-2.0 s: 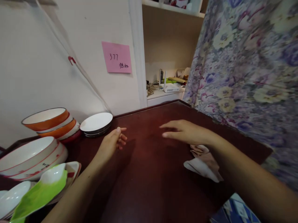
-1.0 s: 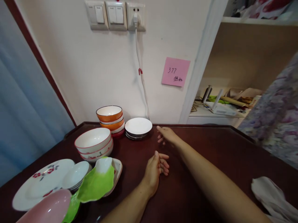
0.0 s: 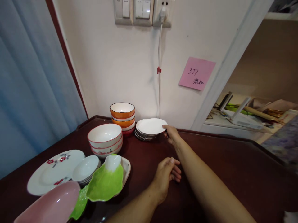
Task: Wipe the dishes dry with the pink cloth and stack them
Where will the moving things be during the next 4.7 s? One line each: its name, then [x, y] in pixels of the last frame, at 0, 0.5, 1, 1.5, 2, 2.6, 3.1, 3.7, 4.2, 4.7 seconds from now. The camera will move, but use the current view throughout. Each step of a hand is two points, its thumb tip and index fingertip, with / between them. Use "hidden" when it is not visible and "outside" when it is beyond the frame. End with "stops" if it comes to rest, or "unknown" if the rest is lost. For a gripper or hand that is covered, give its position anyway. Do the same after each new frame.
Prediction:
pink cloth: [290, 218] [290, 218] [290, 218] outside [180, 143] [182, 147] [196, 153] [212, 160] [193, 154] [209, 154]
plain white plate: [152, 126] [183, 148] [193, 171] [183, 159] [182, 158] [192, 175] [187, 166] [199, 173] [177, 148] [190, 162]
left hand: [173, 158]/[178, 164] [163, 150]/[169, 147] [174, 156]/[176, 156] [169, 151]/[173, 150] [165, 149]/[173, 148] [173, 154]/[180, 154] [175, 157]/[174, 155] [188, 176]/[187, 167] [177, 159]/[168, 145] [184, 166]/[178, 153]
right hand: [163, 126]/[164, 127] [199, 144]/[199, 149] [225, 170]/[218, 179] outside [174, 161]/[172, 145] [182, 156]/[176, 143] [190, 148]/[188, 146] [205, 153]/[203, 151] [194, 145]/[189, 142] [203, 147]/[202, 146]

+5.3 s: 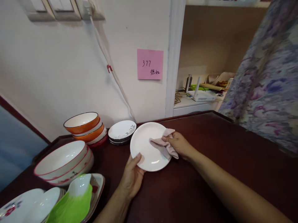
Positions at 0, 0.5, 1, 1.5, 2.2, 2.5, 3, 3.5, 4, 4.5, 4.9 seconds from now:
pink cloth: [166, 144] [142, 160] [151, 157] [154, 151] [160, 146] [154, 151] [155, 154] [166, 143] [163, 145] [154, 157] [167, 144]
plain white plate: [151, 146] [146, 148] [143, 149] [150, 153] [148, 149] [141, 142] [142, 144] [155, 149] [148, 143] [143, 144] [152, 146]
left hand: [143, 153]/[142, 145] [133, 150]/[143, 146] [131, 150]/[140, 145] [133, 151]/[144, 145] [145, 154]/[141, 145] [143, 153]/[137, 143] [142, 153]/[138, 145] [149, 156]/[147, 148] [145, 153]/[143, 146] [143, 154]/[140, 145] [146, 155]/[144, 146]
right hand: [161, 138]/[160, 136] [145, 166]/[140, 151] [154, 156]/[148, 142] [153, 152]/[148, 138] [161, 138]/[159, 136] [155, 141]/[154, 139] [157, 142]/[156, 139] [164, 132]/[165, 130] [161, 136]/[161, 133] [156, 144]/[156, 141] [163, 134]/[163, 131]

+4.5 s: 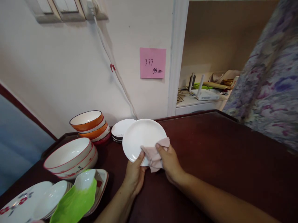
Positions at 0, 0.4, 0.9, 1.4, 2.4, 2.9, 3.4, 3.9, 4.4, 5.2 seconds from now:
pink cloth: [155, 155] [168, 142] [154, 155] [163, 144] [158, 151] [159, 148] [153, 158] [156, 155] [171, 128] [155, 129]
plain white plate: [145, 142] [153, 144] [143, 142] [150, 146] [148, 144] [146, 142] [143, 140] [146, 139] stops
right hand: [158, 142]/[158, 139] [164, 132]/[164, 130] [155, 143]/[155, 139] [163, 133]/[163, 132] [159, 141]/[159, 139] [160, 136]/[160, 134] [153, 145]/[151, 143] [155, 144]/[154, 141] [167, 129]/[168, 122] [159, 143]/[153, 131]

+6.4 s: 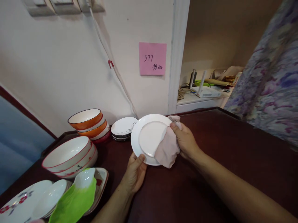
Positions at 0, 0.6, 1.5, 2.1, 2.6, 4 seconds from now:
pink cloth: [168, 146] [157, 133] [174, 146] [145, 183] [164, 182] [164, 182]
plain white plate: [153, 139] [159, 149] [154, 147] [142, 139] [158, 145] [190, 121]
left hand: [144, 152]/[143, 141] [155, 158]/[154, 149] [145, 149]/[146, 142] [137, 144]/[144, 143] [152, 160]/[154, 146] [154, 156]/[153, 147]
right hand: [172, 123]/[169, 123] [152, 155]/[143, 142] [168, 128]/[163, 126] [143, 184]/[136, 174] [174, 120]/[167, 132] [197, 122]/[196, 123]

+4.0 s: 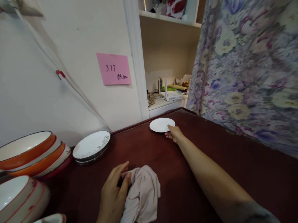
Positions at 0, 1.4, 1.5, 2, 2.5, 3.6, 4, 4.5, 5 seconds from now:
pink cloth: [142, 193] [142, 193] [142, 193] [142, 193] [142, 193] [133, 204] [128, 138] [125, 141] [123, 140]
dark-rimmed floral plate: [92, 144] [92, 144] [92, 144] [92, 144] [93, 150] [107, 157] [115, 158] [123, 160] [128, 163]
left hand: [127, 174]/[127, 163] [127, 176]/[132, 172] [125, 174]/[128, 170] [98, 174]/[107, 172] [97, 174]/[106, 172] [101, 170]/[98, 164] [109, 169]/[106, 161] [118, 171]/[116, 159] [120, 172]/[119, 162]
right hand: [168, 126]/[167, 127] [172, 126]/[176, 125] [172, 125]/[175, 123] [105, 156]/[99, 151] [105, 155]/[100, 155] [135, 217]/[126, 206] [127, 149]/[119, 140] [126, 149]/[117, 142] [124, 145]/[116, 137]

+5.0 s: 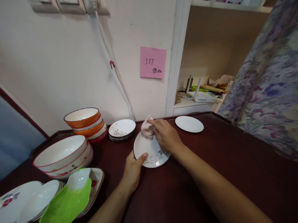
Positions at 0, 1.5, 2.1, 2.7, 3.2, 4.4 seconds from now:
pink cloth: [148, 128] [155, 131] [157, 133] [139, 147] [135, 153] [159, 135]
dark-rimmed floral plate: [152, 147] [152, 149] [151, 150] [147, 143] [137, 141] [141, 127]
left hand: [146, 152]/[144, 145] [147, 152]/[146, 144] [141, 148]/[145, 144] [130, 145]/[139, 139] [124, 145]/[137, 140] [135, 147]/[136, 137]
right hand: [153, 131]/[147, 122] [159, 132]/[154, 125] [159, 132]/[155, 124] [140, 155]/[134, 143] [139, 160]/[132, 150] [154, 136]/[153, 129]

